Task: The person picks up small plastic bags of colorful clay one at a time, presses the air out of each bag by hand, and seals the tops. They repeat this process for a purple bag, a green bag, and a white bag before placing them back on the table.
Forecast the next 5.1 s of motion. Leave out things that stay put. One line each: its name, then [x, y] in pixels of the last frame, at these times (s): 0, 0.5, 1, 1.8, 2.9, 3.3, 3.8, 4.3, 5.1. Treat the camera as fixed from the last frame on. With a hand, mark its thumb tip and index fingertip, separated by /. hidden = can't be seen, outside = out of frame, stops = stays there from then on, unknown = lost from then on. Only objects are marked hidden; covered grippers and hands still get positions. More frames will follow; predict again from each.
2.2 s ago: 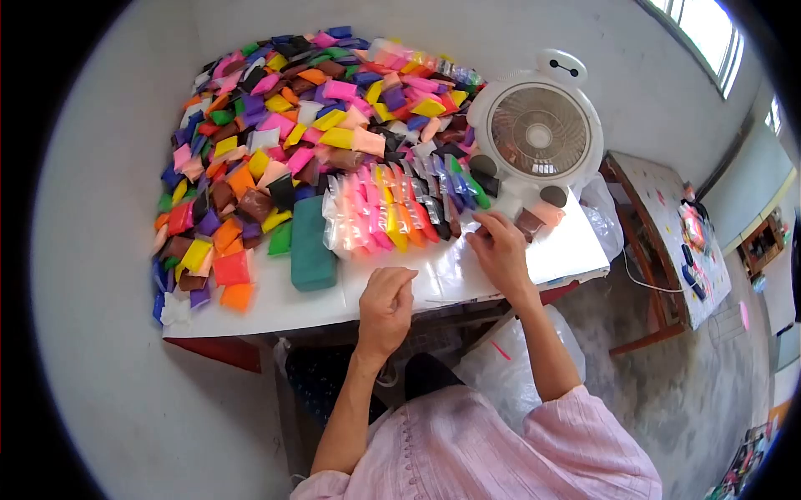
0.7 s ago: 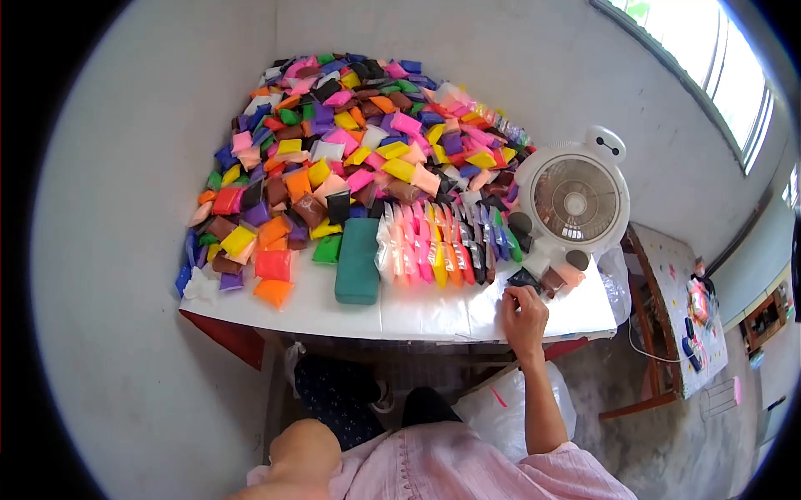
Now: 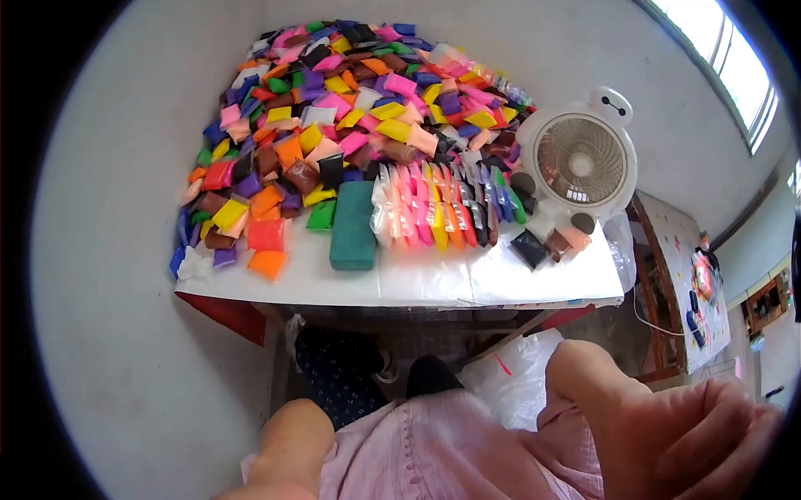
purple clay bag: [248, 186] [248, 186] [248, 186] [248, 186] [248, 186] [248, 186] [260, 177] [276, 166] [470, 258]

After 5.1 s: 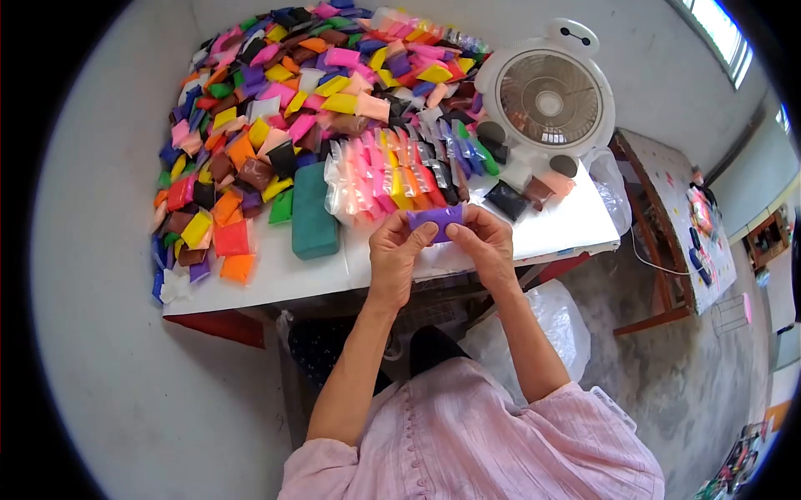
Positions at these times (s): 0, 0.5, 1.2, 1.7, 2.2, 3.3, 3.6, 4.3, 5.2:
purple clay bag: [434, 222] [442, 220] [445, 236] [446, 240] [447, 234] [451, 235] [450, 225] [462, 233] [458, 228]
left hand: [430, 226]/[428, 216] [436, 226]/[433, 219] [441, 239]/[439, 223] [445, 238]/[443, 228] [444, 232]/[442, 227] [444, 219]/[445, 229] [454, 228]/[450, 221] [445, 250]/[457, 235] [450, 228]/[454, 225]
right hand: [447, 228]/[450, 222] [443, 235]/[451, 221] [454, 232]/[454, 233] [449, 235]/[453, 238] [456, 225]/[460, 235] [460, 221]/[467, 234] [458, 222]/[461, 227] [491, 217]/[466, 223] [462, 230]/[462, 234]

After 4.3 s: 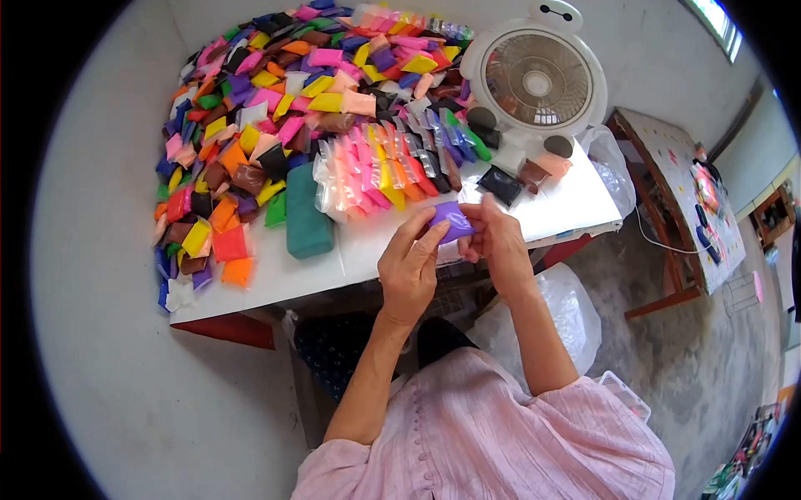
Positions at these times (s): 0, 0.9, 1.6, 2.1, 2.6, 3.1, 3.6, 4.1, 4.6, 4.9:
purple clay bag: [451, 221] [446, 217] [451, 225] [449, 238] [452, 238] [454, 237] [481, 230] [480, 157] [463, 165] [458, 162]
left hand: [435, 239]/[445, 224] [438, 217]/[443, 214] [433, 225]/[435, 236] [439, 269]/[426, 254] [447, 264]/[439, 260] [446, 263]/[443, 268] [454, 256]/[455, 248] [439, 237]/[437, 233] stops
right hand: [479, 203]/[456, 210] [451, 219]/[453, 222] [451, 216]/[450, 224] [478, 237]/[471, 230] [477, 258]/[481, 249] [477, 261]/[483, 260] [484, 232]/[484, 243] [473, 161]/[489, 166] [467, 184]/[476, 172] [468, 183]/[474, 170]

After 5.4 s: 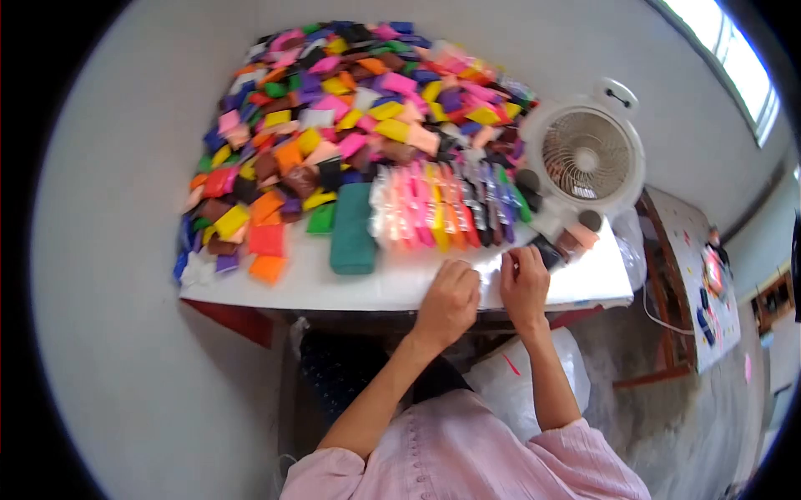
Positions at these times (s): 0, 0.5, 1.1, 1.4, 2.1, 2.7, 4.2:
blue clay bag: hidden hidden hidden hidden [237, 145] [427, 271] [461, 295]
left hand: [476, 286]/[477, 281] [308, 244]/[307, 237] [222, 237]/[215, 230] [224, 198]/[220, 193] [225, 146]/[226, 147] [395, 261]/[395, 262] [438, 295]/[437, 294]
right hand: [505, 257]/[509, 257] [501, 262]/[505, 263] [499, 260]/[505, 264] [500, 261]/[504, 265] [502, 261]/[505, 263] [449, 285]/[443, 269] [455, 303]/[454, 302]

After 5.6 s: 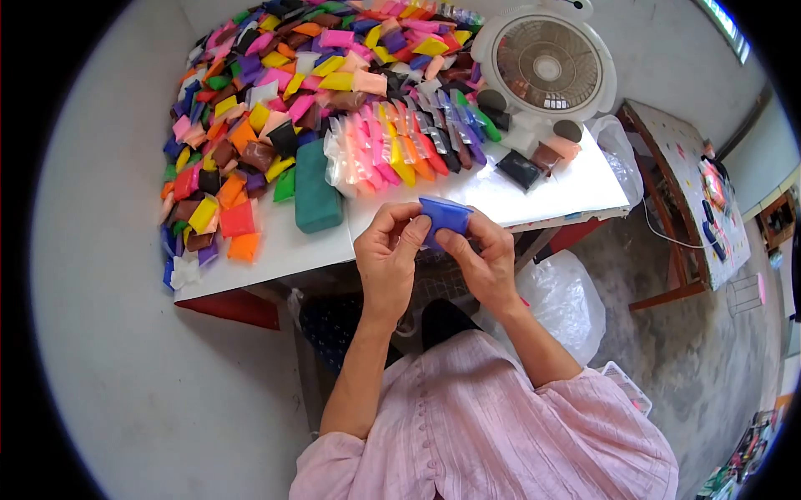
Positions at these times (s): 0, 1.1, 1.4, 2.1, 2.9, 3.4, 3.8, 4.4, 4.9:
blue clay bag: [443, 219] [442, 229] [444, 228] [450, 215] [437, 213] [470, 206] [507, 130] [486, 139] [483, 138]
left hand: [425, 221]/[426, 210] [432, 214]/[432, 212] [427, 211]/[431, 210] [435, 235]/[426, 233] [433, 235]/[427, 238] [442, 230]/[445, 216] [441, 203]/[438, 198] [439, 207]/[436, 203] [440, 211]/[437, 207]
right hand: [438, 235]/[442, 226] [448, 219]/[452, 229] [449, 213]/[452, 226] [458, 188]/[464, 218] [458, 227]/[469, 229] [483, 200]/[484, 220] [506, 135]/[518, 139] [490, 158]/[499, 149] [494, 160]/[495, 138]

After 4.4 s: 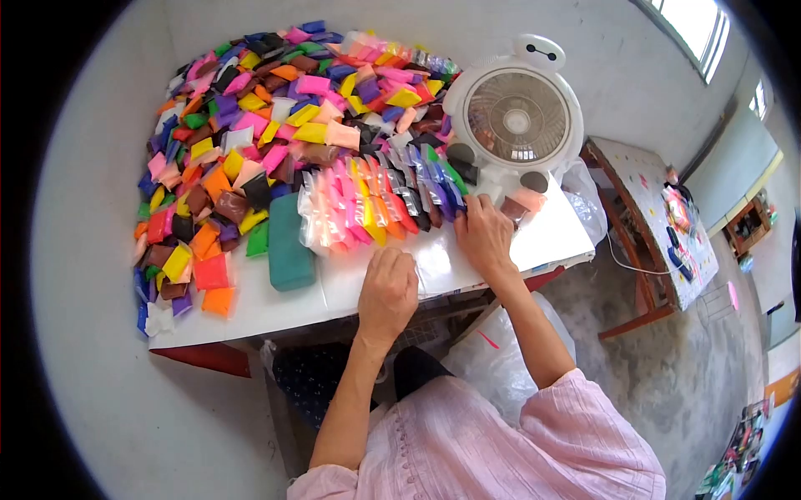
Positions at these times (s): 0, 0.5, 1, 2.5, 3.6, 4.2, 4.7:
green clay bag: [144, 212] [144, 212] [144, 212] [130, 191] [436, 250] [438, 254] [442, 255]
left hand: [411, 269]/[408, 266] [412, 273]/[409, 269] [405, 274]/[402, 268] [125, 199]/[125, 207] [424, 264]/[420, 251] [430, 269]/[426, 259] [436, 270]/[431, 262]
right hand: [460, 216]/[469, 207] [463, 218]/[465, 196] [460, 228]/[461, 224] [449, 248]/[449, 246] [433, 255]/[441, 251] [431, 251]/[444, 257] [436, 250]/[448, 258]

